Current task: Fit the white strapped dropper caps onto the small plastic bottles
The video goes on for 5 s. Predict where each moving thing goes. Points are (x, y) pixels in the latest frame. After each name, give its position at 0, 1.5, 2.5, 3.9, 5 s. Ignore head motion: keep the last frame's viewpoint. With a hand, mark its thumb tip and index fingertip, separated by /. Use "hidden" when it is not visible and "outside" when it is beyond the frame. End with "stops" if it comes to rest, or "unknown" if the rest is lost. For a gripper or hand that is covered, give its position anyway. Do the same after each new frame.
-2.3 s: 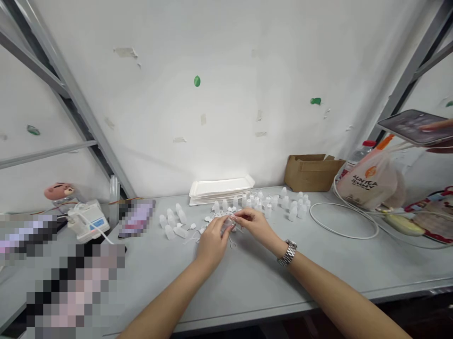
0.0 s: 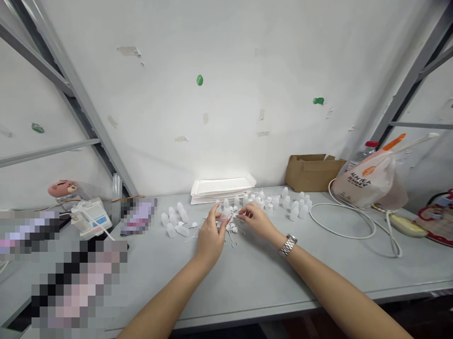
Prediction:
small translucent plastic bottle: (222, 220) (228, 218) (229, 220) (212, 210) (217, 211)
white strapped dropper cap: hidden hidden hidden (238, 219) (244, 208)
left hand: (226, 219)/(219, 203) (232, 223)/(227, 207) (227, 223)/(233, 211) (217, 208)/(213, 204) (220, 211)/(217, 204)
right hand: (239, 215)/(240, 216) (236, 217)/(234, 215) (236, 216)/(231, 220) (241, 219)/(241, 218) (243, 208)/(241, 210)

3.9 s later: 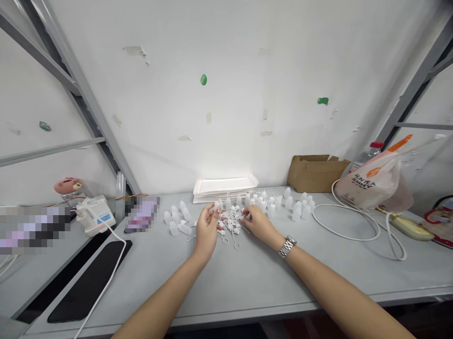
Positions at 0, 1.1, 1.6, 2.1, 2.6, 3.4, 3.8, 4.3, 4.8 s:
small translucent plastic bottle: (214, 209) (219, 210) (233, 218) (236, 219) (237, 226) (233, 221) (232, 220) (233, 219) (233, 216)
white strapped dropper cap: (240, 218) (247, 207) (245, 204) (241, 210) (243, 219) (240, 214) (240, 216) (239, 213) (240, 210)
left hand: (220, 207)/(216, 203) (223, 210)/(220, 203) (237, 220)/(237, 213) (240, 220)/(240, 215) (241, 224)/(246, 224) (234, 224)/(236, 209) (232, 222)/(234, 208) (231, 221)/(237, 212) (235, 222)/(235, 214)
right hand: (243, 219)/(243, 217) (246, 208)/(244, 209) (247, 206)/(243, 204) (242, 211)/(238, 211) (243, 217)/(243, 219) (240, 213)/(247, 227) (243, 216)/(239, 213) (240, 209)/(243, 222) (243, 205)/(241, 219)

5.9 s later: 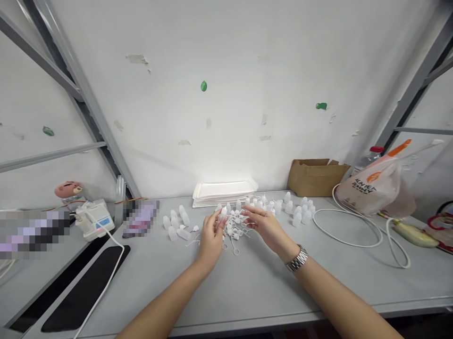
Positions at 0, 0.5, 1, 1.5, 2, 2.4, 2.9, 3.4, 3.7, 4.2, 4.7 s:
small translucent plastic bottle: (222, 215) (227, 219) (231, 224) (231, 224) (233, 224) stops
white strapped dropper cap: (224, 209) (232, 215) (237, 218) (239, 218) stops
left hand: (224, 219)/(222, 210) (228, 223)/(229, 214) (231, 227)/(236, 215) (232, 228)/(237, 216) (232, 229)/(237, 217) stops
right hand: (247, 212)/(242, 206) (247, 211)/(241, 209) (249, 210)/(248, 211) (249, 211)/(249, 209) (247, 213)/(247, 214) (247, 213)/(247, 215) (244, 212)/(247, 218) (241, 214)/(245, 221) (245, 211)/(244, 217) (244, 211)/(246, 216) (243, 212)/(247, 220)

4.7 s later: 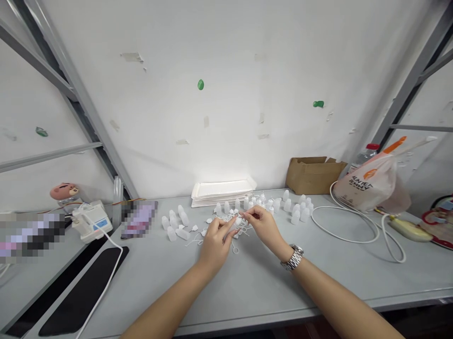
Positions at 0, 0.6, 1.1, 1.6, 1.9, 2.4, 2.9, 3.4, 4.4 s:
small translucent plastic bottle: (234, 224) (273, 201) (277, 208) (277, 209) (277, 209) hidden hidden hidden hidden
small translucent plastic bottle: (183, 234) (183, 234) (183, 234) (183, 234) (183, 234) (183, 234) (184, 234) (195, 221) (203, 215)
white strapped dropper cap: (240, 218) (279, 194) (279, 202) (278, 201) (278, 201) hidden hidden hidden hidden
left hand: (233, 230)/(237, 217) (233, 227)/(233, 217) (229, 226)/(231, 217) (225, 222)/(228, 211) (214, 215)/(215, 204) (219, 219)/(217, 217) (194, 228)/(192, 229) (195, 232)/(201, 227) (204, 217)/(204, 211)
right hand: (242, 211)/(245, 219) (281, 187)/(284, 194) (278, 196)/(285, 205) (283, 187)/(286, 197) (286, 184)/(285, 186) (250, 208)/(247, 205) (236, 236)/(234, 236) (238, 234)/(236, 235) (245, 229)/(246, 232)

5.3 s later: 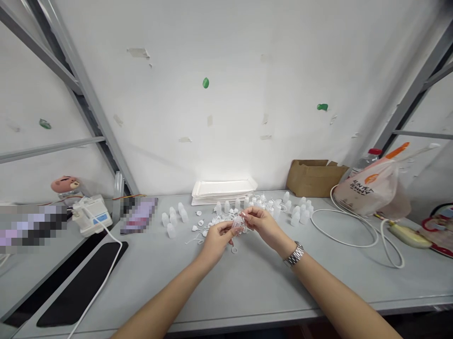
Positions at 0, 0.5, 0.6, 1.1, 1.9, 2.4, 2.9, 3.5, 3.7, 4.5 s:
small translucent plastic bottle: (234, 227) (234, 228) (234, 227) (235, 226) (236, 225) (235, 226) (235, 224) (229, 217) (227, 217) (221, 218)
left hand: (243, 227)/(244, 228) (242, 227)/(242, 229) (242, 227)/(242, 228) (241, 226)/(243, 226) (241, 225)/(243, 227) (239, 225)/(243, 229) (238, 226)/(243, 226) (232, 221)/(227, 207) (229, 219)/(228, 210) (223, 217)/(222, 214)
right hand: (243, 213)/(243, 218) (242, 216)/(243, 214) (242, 217)/(241, 212) (241, 217)/(236, 217) (241, 216)/(235, 214) (240, 219)/(237, 219) (241, 217)/(236, 218) (246, 209)/(238, 208) (245, 213)/(243, 214) (247, 229)/(248, 229)

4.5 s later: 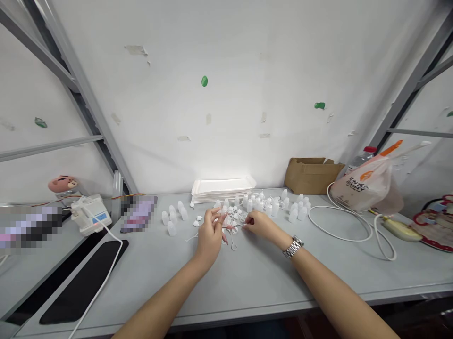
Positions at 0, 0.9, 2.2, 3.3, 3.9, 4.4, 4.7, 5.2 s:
small translucent plastic bottle: (222, 216) (233, 237) (228, 215) (226, 214) (226, 217) (226, 215) stops
white strapped dropper cap: hidden (242, 213) (236, 217) (234, 220) (233, 219) (233, 220) (235, 218) (236, 217)
left hand: (223, 214)/(222, 211) (233, 242)/(251, 243) (233, 216)/(232, 209) (234, 218)/(229, 208) (232, 220)/(229, 208) (231, 216)/(228, 207) (230, 213)/(232, 210) (228, 213)/(231, 212)
right hand: (246, 226)/(247, 226) (244, 213)/(242, 216) (238, 213)/(232, 209) (238, 215)/(231, 212) (238, 217)/(229, 210) (240, 215)/(231, 211) stops

